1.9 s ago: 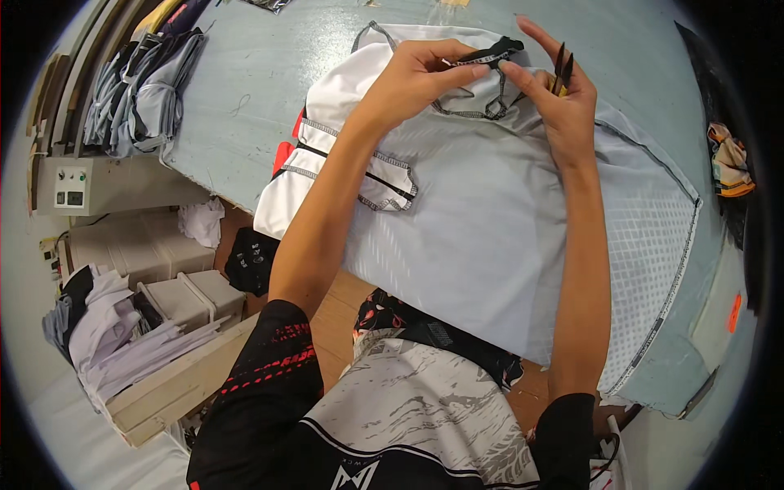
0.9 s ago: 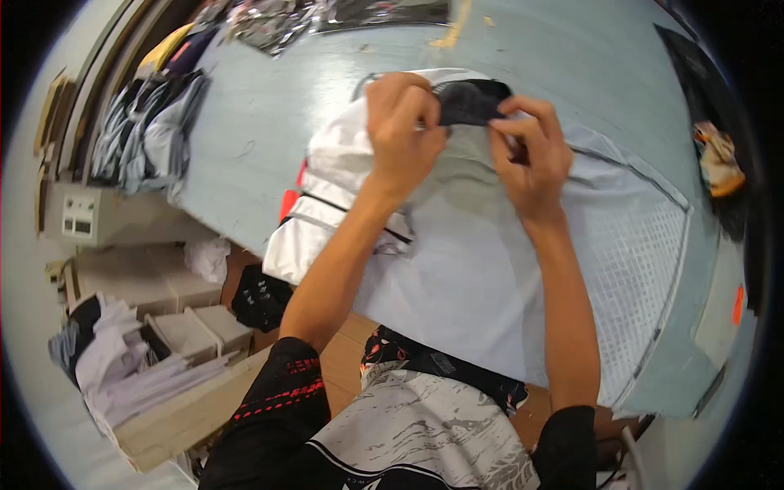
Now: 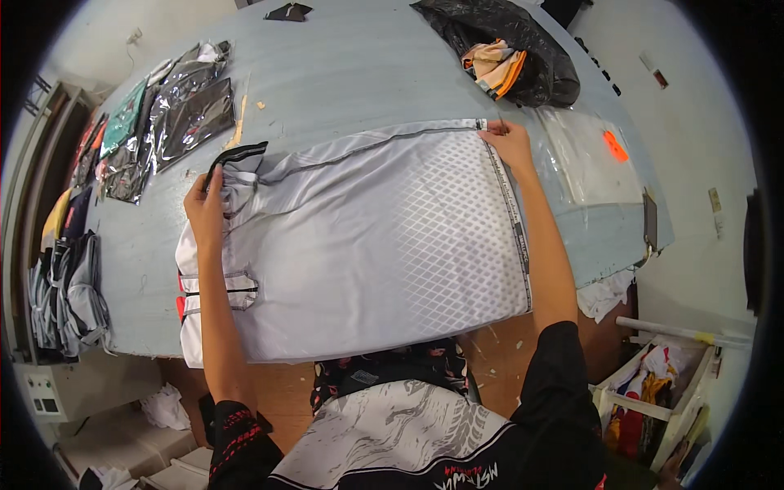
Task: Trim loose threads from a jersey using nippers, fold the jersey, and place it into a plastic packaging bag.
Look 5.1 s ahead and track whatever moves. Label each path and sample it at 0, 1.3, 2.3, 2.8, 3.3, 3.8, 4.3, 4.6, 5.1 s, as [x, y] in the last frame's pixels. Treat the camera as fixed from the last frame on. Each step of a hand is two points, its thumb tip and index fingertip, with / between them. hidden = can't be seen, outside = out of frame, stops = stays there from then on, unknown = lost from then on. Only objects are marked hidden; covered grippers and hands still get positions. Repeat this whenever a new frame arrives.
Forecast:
black and white printed jersey: [361, 245] [305, 219] [328, 227] [355, 230] [350, 235] [355, 235] [329, 224] [333, 225] [339, 227]
yellow thread nippers: hidden [493, 87] [543, 85] [575, 88] [601, 99] [549, 89] [513, 170] [489, 173] [484, 172]
left hand: [217, 173]/[220, 178] [391, 112]/[408, 79] [418, 133]/[443, 114] [432, 162]/[463, 138] [431, 176]/[457, 142] [443, 191]/[473, 169] [427, 168]/[445, 124] [434, 173]/[452, 133] [442, 179]/[461, 140]
right hand: [478, 133]/[484, 127] [431, 81]/[432, 65] [521, 38]/[506, 38] [566, 40]/[555, 33] [608, 57]/[597, 49] [536, 47]/[530, 45] [516, 149]/[495, 137] [461, 189]/[471, 144] [458, 184]/[470, 156]

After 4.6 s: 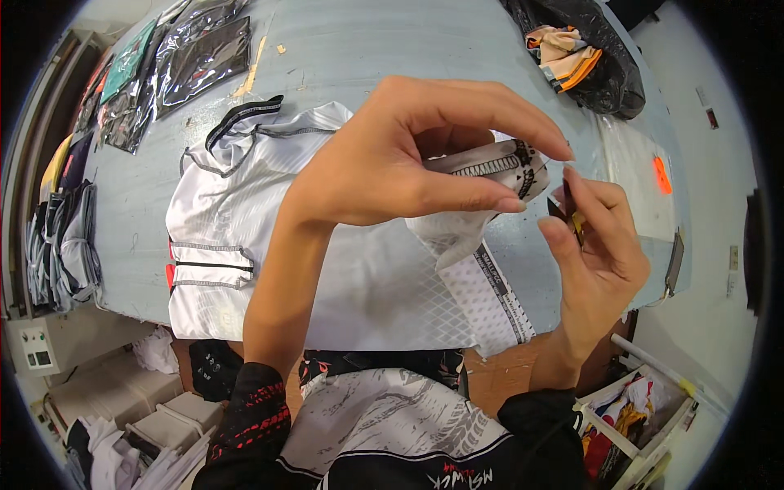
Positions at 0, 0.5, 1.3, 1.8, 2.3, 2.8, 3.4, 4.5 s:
black and white printed jersey: [355, 251] [364, 255] [362, 261] [366, 252] [365, 262] [344, 264] [322, 247] [316, 305]
yellow thread nippers: [572, 217] [567, 214] [565, 224] [577, 211] [627, 250] [618, 279] [594, 207] [561, 214]
left hand: [511, 205]/[552, 158] [518, 214]/[559, 170] [509, 221]/[556, 171] [507, 212]/[556, 152] [470, 192]/[508, 115] [495, 230]/[541, 127] [493, 211]/[519, 151] [502, 158]/[474, 159]
right hand: [530, 224]/[561, 171] [530, 217]/[557, 187] [530, 217]/[552, 195] [535, 201]/[547, 163] [609, 225]/[607, 225] [575, 269]/[583, 248] [522, 171]/[525, 171] [555, 209]/[561, 198]

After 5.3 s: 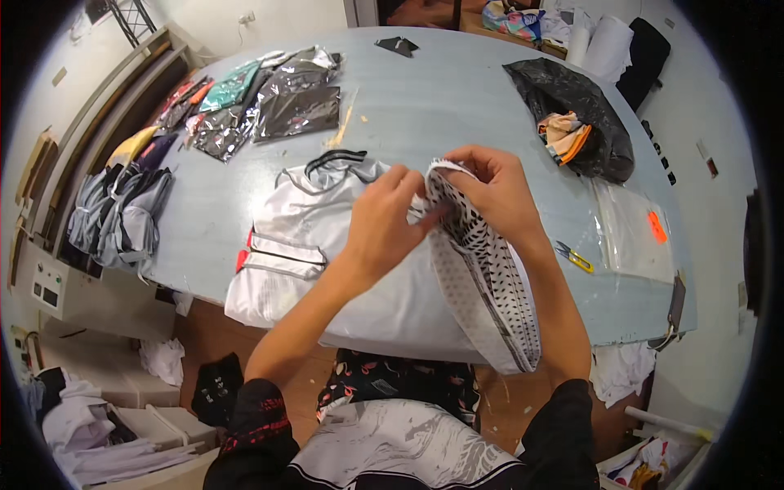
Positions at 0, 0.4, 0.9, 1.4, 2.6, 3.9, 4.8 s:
black and white printed jersey: [380, 269] [400, 266] [343, 234] [324, 176] [402, 278] [301, 100] [350, 198]
left hand: [437, 210]/[420, 194] [348, 52]/[347, 47] [318, 178]/[283, 173] [336, 79]/[302, 62] [173, 289]/[180, 251] [122, 22]/[151, 7] [173, 218]/[184, 207]
right hand: [447, 173]/[440, 167] [505, 105]/[502, 101] [308, 392]/[280, 385] [284, 401]/[270, 372] [429, 316]/[419, 293] outside [597, 102]/[588, 97]

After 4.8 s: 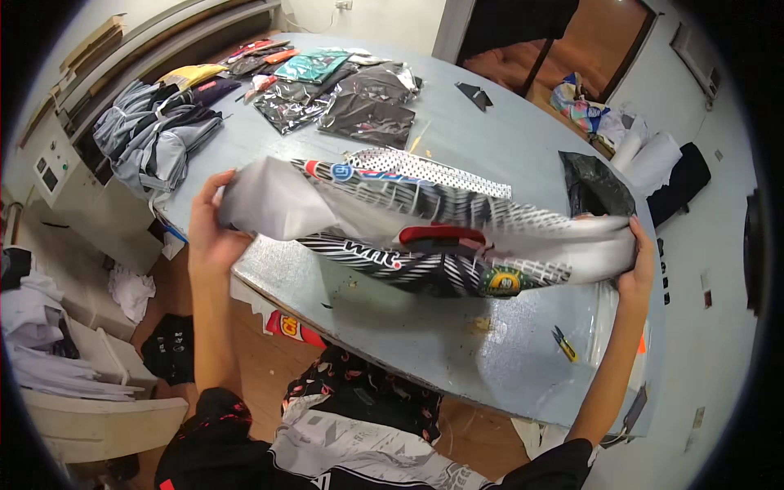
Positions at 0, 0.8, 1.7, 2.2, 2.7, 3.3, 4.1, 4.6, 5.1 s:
black and white printed jersey: [416, 227] [410, 241] [412, 248] [415, 245] [429, 233] [476, 233] [406, 235] [403, 232] [415, 187]
left hand: [228, 171]/[244, 165] [400, 266]/[401, 253] [402, 240]/[419, 219] [397, 234]/[411, 214] [405, 171]/[402, 158] [438, 72]/[438, 56] [320, 229]/[317, 206] [351, 316]/[369, 299] [237, 121]/[252, 101]
right hand: [636, 216]/[629, 208] [446, 296]/[457, 268] [485, 247]/[485, 229] [473, 237]/[461, 218] [519, 218]/[529, 207] [624, 182]/[615, 145] [511, 209]/[518, 202] [499, 199]/[507, 194] [597, 190]/[596, 186]

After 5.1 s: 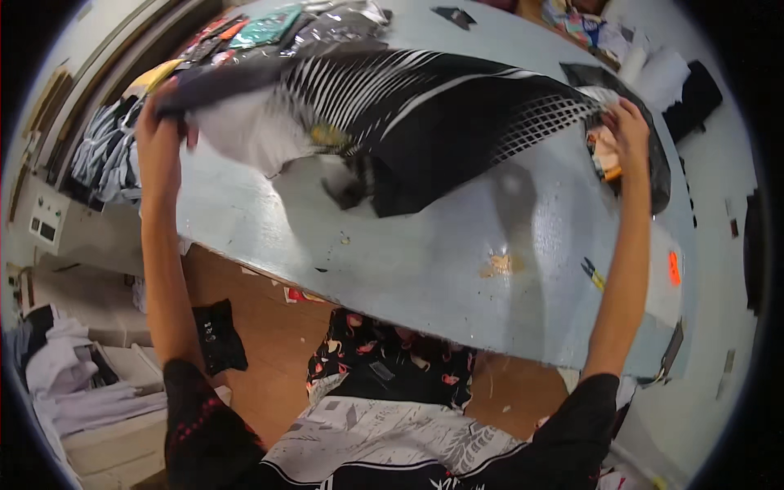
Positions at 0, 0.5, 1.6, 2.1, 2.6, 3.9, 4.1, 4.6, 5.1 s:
black and white printed jersey: [386, 122] [445, 46] [378, 113] [390, 165] [395, 173] [370, 163] [388, 179] stops
left hand: [174, 114]/[183, 89] outside [163, 226]/[165, 218] [279, 250]/[259, 226] [283, 298]/[282, 292] [228, 295]/[225, 285] [224, 303]/[221, 292] [306, 222]/[301, 190] [295, 238]/[293, 196]
right hand: [608, 101]/[606, 96] [702, 100]/[697, 104] [592, 220]/[598, 203] [549, 261]/[551, 252] [544, 288]/[549, 290] [292, 280]/[286, 273] [372, 292]/[365, 275] [496, 305]/[516, 276] [521, 304]/[546, 282]

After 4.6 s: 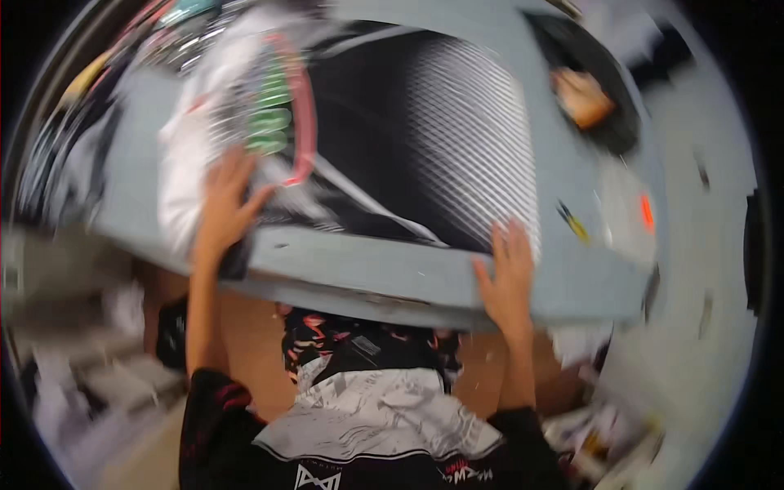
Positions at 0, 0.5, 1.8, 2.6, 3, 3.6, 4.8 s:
black and white printed jersey: [355, 135] [355, 135] [376, 147] [370, 151] [375, 152] [373, 159] [369, 141]
left hand: [267, 192]/[258, 157] [257, 211]/[250, 165] [483, 134]/[477, 110] [211, 85]/[200, 90] [223, 77]/[214, 82] [234, 80]/[225, 78] [204, 120]/[195, 113]
right hand: [480, 259]/[499, 227] [509, 257]/[531, 233] [534, 85]/[535, 83] [506, 101]/[523, 87] [514, 104]/[529, 90] unknown

